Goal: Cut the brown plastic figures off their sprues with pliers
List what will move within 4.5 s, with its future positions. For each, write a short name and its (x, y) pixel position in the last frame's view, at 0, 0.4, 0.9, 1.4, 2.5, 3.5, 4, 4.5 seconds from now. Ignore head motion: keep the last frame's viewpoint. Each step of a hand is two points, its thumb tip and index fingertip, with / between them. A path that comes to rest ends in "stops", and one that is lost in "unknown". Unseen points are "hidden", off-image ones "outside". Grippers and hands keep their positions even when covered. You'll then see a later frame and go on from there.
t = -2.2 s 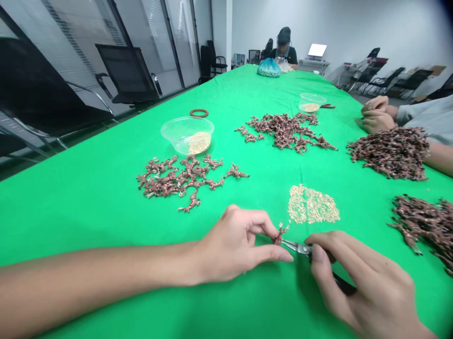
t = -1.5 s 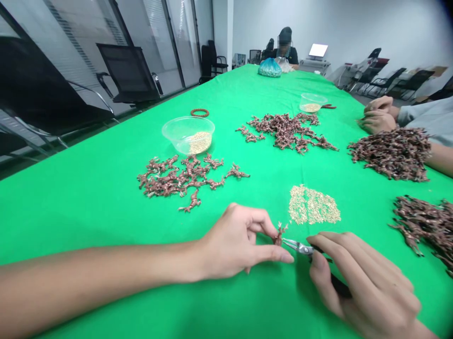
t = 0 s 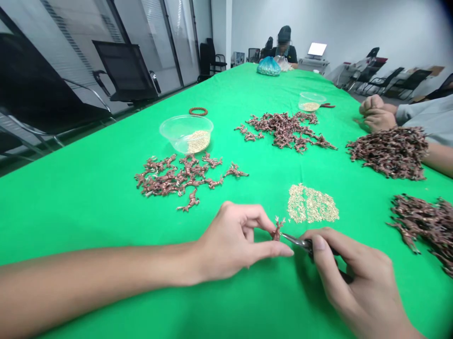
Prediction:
black-handled pliers: (310, 247) (310, 248) (312, 262) (317, 245) (323, 241) (328, 265) (324, 264) (321, 264)
brown plastic animal figure: (277, 231) (277, 231) (279, 236) (275, 225) (295, 247) (287, 264) (286, 267) (282, 256)
left hand: (298, 258)/(273, 241) (296, 258)/(272, 243) (290, 265)/(274, 247) (284, 241)/(274, 231) (289, 258)/(297, 236) (303, 269)/(306, 254) (303, 278)/(303, 264) (301, 267)/(294, 249)
right hand: (312, 246)/(305, 246) (310, 248)/(307, 257) (304, 243)/(305, 280) (310, 231)/(310, 260) (324, 242)/(315, 240) (325, 268)/(321, 254) unknown

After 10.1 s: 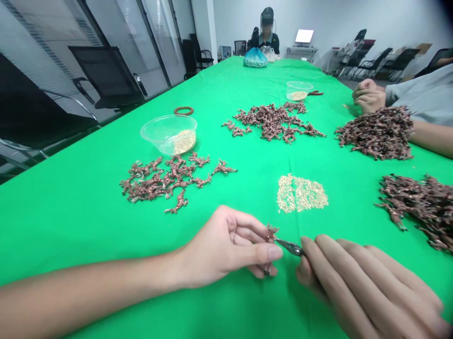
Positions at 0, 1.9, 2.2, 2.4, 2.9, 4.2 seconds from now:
black-handled pliers: (300, 251) (304, 255) (303, 257) (302, 256) (303, 244) (271, 261)
brown plastic animal figure: (270, 245) (267, 253) (266, 254) (268, 254) (266, 243) outside
left hand: (286, 263)/(280, 247) (280, 265)/(279, 248) (282, 269)/(281, 251) (282, 276)/(277, 251) (281, 253)/(271, 240) outside
right hand: (300, 262)/(308, 255) (307, 258)/(304, 256) (306, 259)/(305, 258) (305, 261)/(301, 258) (306, 244)/(301, 238) (279, 283)/(281, 253)

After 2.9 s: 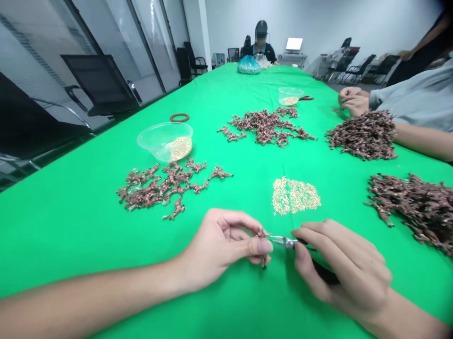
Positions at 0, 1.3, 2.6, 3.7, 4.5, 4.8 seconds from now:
black-handled pliers: (297, 245) (269, 262) (332, 182) hidden (308, 214) (321, 203)
brown plastic animal figure: (262, 245) (445, 190) hidden hidden hidden hidden
brown plastic animal figure: (198, 186) (198, 186) (198, 186) hidden hidden (240, 199)
left hand: (276, 254)/(267, 242) outside/(442, 188) (266, 205)/(279, 195) (221, 190)/(219, 174) (223, 194)/(221, 180) (242, 211)/(240, 199)
right hand: (300, 244)/(295, 239) (276, 284)/(278, 255) (313, 184)/(312, 170) unknown

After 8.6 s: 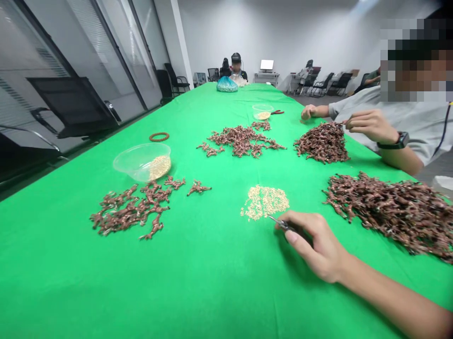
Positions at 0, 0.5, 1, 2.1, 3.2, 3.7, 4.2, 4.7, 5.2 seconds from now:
black-handled pliers: (285, 226) (285, 227) (285, 228) (279, 236) (276, 242) (273, 247) (273, 248) (270, 245) (271, 244)
brown plastic animal figure: hidden hidden (219, 230) (220, 253) (224, 258) (224, 268) (225, 265) (225, 270) (226, 266)
right hand: (285, 236)/(279, 236) (284, 238)/(279, 236) (287, 231)/(277, 232) (283, 241)/(277, 236) (280, 246)/(275, 238) (273, 251)/(272, 239) (275, 248)/(272, 240) (271, 247)/(271, 240) (272, 240)/(276, 242)

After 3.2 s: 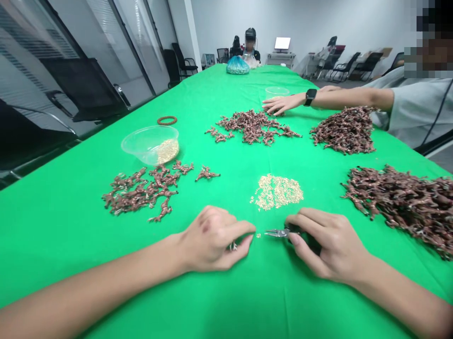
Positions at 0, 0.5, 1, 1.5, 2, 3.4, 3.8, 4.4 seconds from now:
black-handled pliers: (287, 234) (284, 238) (284, 240) (280, 236) (282, 235) (286, 245) (287, 248) (289, 244)
brown plastic animal figure: (232, 246) (232, 255) (233, 252) (232, 257) (234, 254) (229, 261) (230, 262) (235, 255)
tiny gold metal eye pin: (258, 235) (259, 237) (259, 237) (257, 235) (258, 235) (263, 242) (264, 245) (264, 240)
left hand: (249, 240)/(256, 233) (251, 249)/(260, 237) (250, 243)/(259, 234) (250, 248)/(254, 242) (252, 245)/(255, 238) (262, 251)/(260, 240) (264, 253)/(262, 242) (267, 261)/(264, 238)
right hand: (291, 238)/(286, 229) (284, 242)/(283, 230) (286, 240)/(283, 231) (282, 238)/(282, 231) (284, 231)/(287, 233) (284, 230)/(287, 259) (286, 231)/(290, 263) (291, 227)/(288, 258)

